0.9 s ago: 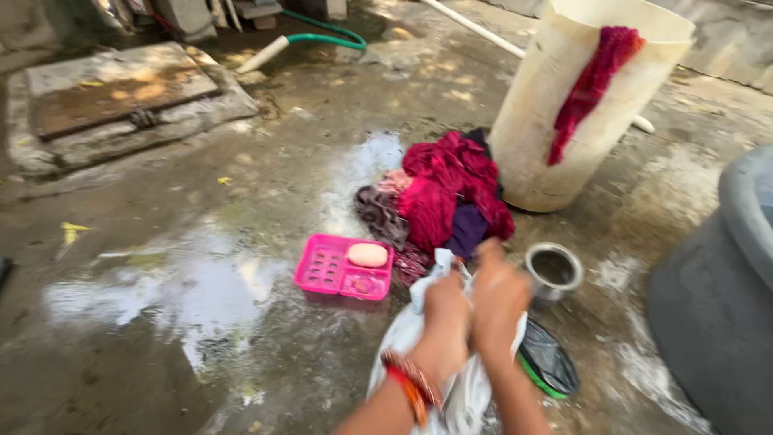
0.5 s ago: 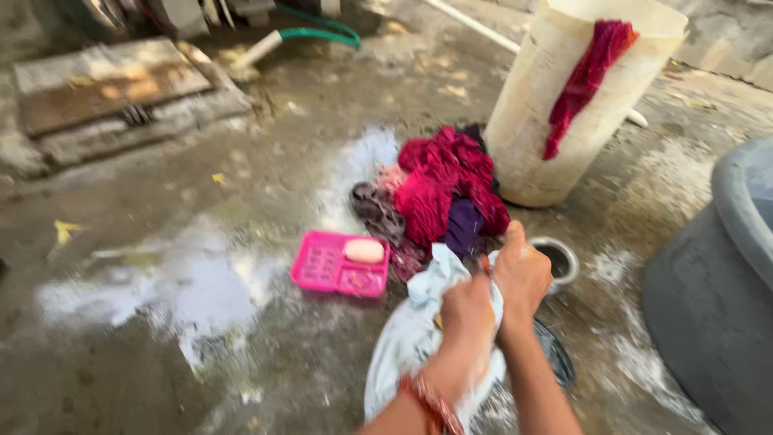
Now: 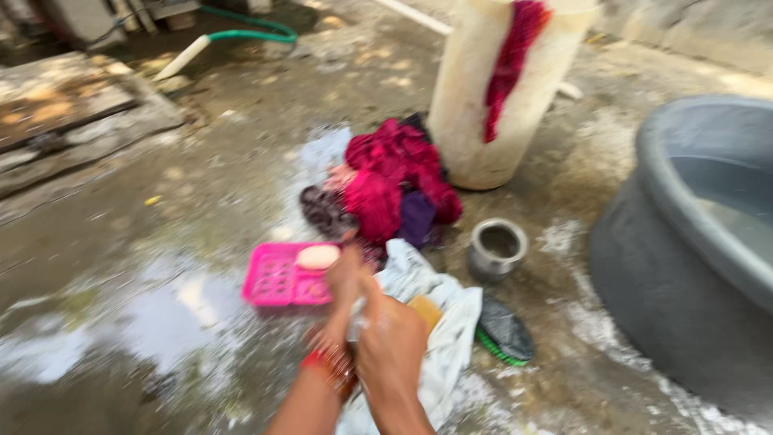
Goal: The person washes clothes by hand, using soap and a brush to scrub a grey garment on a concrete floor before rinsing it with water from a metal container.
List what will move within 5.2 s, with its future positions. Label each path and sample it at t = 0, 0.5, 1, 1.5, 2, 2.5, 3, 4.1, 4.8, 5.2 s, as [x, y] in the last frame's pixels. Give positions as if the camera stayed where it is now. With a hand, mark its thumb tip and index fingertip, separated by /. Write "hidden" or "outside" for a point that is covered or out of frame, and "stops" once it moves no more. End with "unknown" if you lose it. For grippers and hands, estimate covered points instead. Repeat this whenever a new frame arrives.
light grey garment: [435, 332] [416, 351] [415, 331] [402, 419] [379, 338] [410, 363] [410, 362] [398, 382] [401, 381] [397, 388]
left hand: [376, 259]/[394, 274] [400, 266]/[419, 296] [402, 257]/[412, 269] [388, 266]/[405, 276] [433, 278]/[446, 291] [422, 234]/[417, 218] [393, 374]/[382, 359] [388, 324]/[392, 303] [396, 339]/[388, 339] [395, 367]/[370, 365]
right hand: [385, 290]/[379, 285] [433, 250]/[431, 253] [449, 222]/[457, 260] [417, 275]/[423, 298] [443, 233]/[441, 262] [429, 239]/[430, 222] [434, 264]/[442, 271] [412, 337]/[415, 333] [424, 342]/[410, 322] [409, 365]/[410, 372]

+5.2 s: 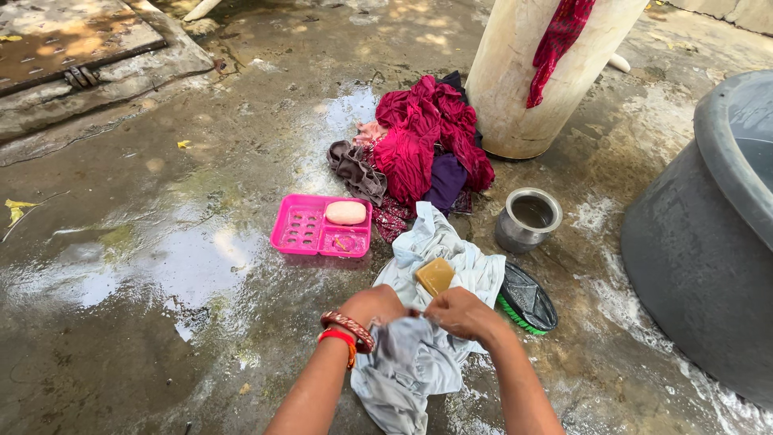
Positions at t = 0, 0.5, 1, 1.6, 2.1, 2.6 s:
light grey garment: [417, 338] [417, 321] [426, 304] [445, 299] [450, 275] [451, 270]
left hand: [416, 318]/[390, 314] [420, 252]/[422, 229] [427, 224]/[436, 215] [459, 237]/[460, 239] [430, 206]/[425, 198] [406, 207]/[452, 240]
right hand: [431, 317]/[431, 325] [417, 272]/[420, 267] [494, 216]/[494, 203] [498, 209]/[502, 186] [497, 224]/[464, 218] [491, 221]/[492, 179]

